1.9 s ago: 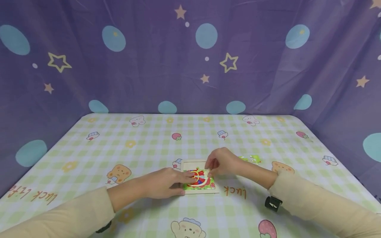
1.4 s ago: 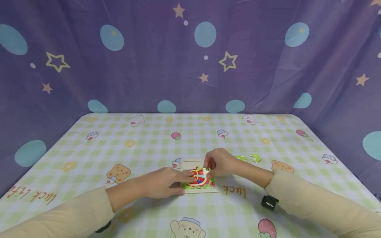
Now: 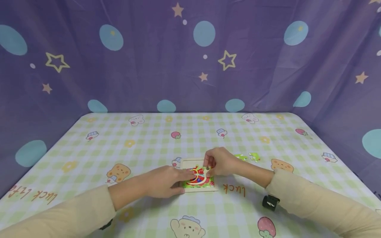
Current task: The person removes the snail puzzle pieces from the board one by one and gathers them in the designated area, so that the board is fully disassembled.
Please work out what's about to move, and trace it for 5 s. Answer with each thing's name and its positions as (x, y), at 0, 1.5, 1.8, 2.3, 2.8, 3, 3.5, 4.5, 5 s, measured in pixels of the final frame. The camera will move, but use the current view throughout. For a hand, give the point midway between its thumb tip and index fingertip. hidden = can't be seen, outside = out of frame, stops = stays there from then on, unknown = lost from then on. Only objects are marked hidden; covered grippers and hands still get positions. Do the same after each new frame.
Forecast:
green and red puzzle edge piece: (208, 172) (215, 158) (222, 158) (235, 165) (253, 171) (257, 171) stops
right hand: (203, 172) (211, 162) (217, 157) (231, 163) (246, 167) (250, 167) (255, 166) stops

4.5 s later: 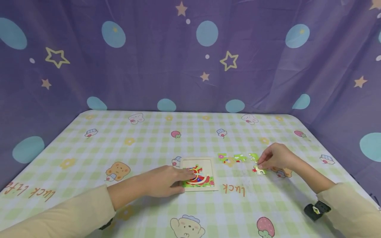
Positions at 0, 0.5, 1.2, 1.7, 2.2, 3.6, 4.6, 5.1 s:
red, yellow and blue puzzle piece with shell spiral: (198, 171) (198, 171) (198, 171) (198, 171) (198, 172) (198, 171) (217, 168) (235, 168)
right hand: (254, 167) (255, 168) (243, 156) (210, 160) (194, 169) (193, 167) (212, 162) (229, 161)

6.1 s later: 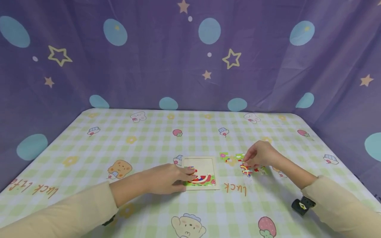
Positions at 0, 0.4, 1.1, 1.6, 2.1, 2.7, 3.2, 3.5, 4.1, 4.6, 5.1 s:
puzzle piece with green edge and red shell arc: (191, 169) (191, 169) (191, 169) (191, 169) (191, 172) (192, 171) (191, 170) (192, 170) (201, 164) (214, 168) (228, 171)
right hand: (240, 164) (240, 164) (217, 161) (192, 174) (191, 174) (192, 172) (189, 168) (188, 168) (198, 163) (211, 164) (224, 168)

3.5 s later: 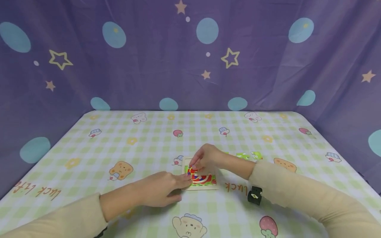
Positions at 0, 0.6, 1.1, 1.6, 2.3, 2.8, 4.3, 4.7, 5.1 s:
puzzle piece with green edge and red shell arc: (192, 170) (201, 165) (214, 168) (228, 171) (229, 170) hidden hidden hidden hidden
right hand: (189, 168) (199, 163) (211, 164) (224, 168) (226, 167) (210, 176) (207, 179) stops

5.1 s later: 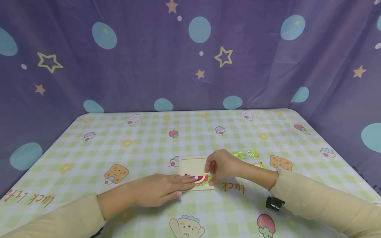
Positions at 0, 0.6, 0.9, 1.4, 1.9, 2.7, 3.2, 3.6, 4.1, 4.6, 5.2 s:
green puzzle corner piece with red tail and pink flower: (208, 180) (207, 180) (207, 180) (207, 180) (213, 181) (244, 180) (262, 179) (265, 179) (264, 180) (264, 179) hidden
right hand: (205, 179) (202, 176) (201, 175) (202, 175) (207, 176) (238, 176) (256, 175) (258, 177) (258, 174) (234, 165) (201, 171)

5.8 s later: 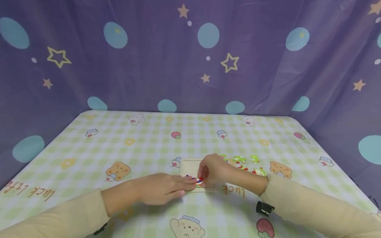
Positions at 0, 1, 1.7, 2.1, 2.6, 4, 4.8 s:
puzzle piece with blue, white and red stripes and grass: (199, 182) (198, 182) (198, 182) (197, 182) (202, 182) (248, 186) (249, 185)
right hand: (197, 183) (197, 182) (196, 180) (194, 180) (198, 179) (245, 185) (234, 174)

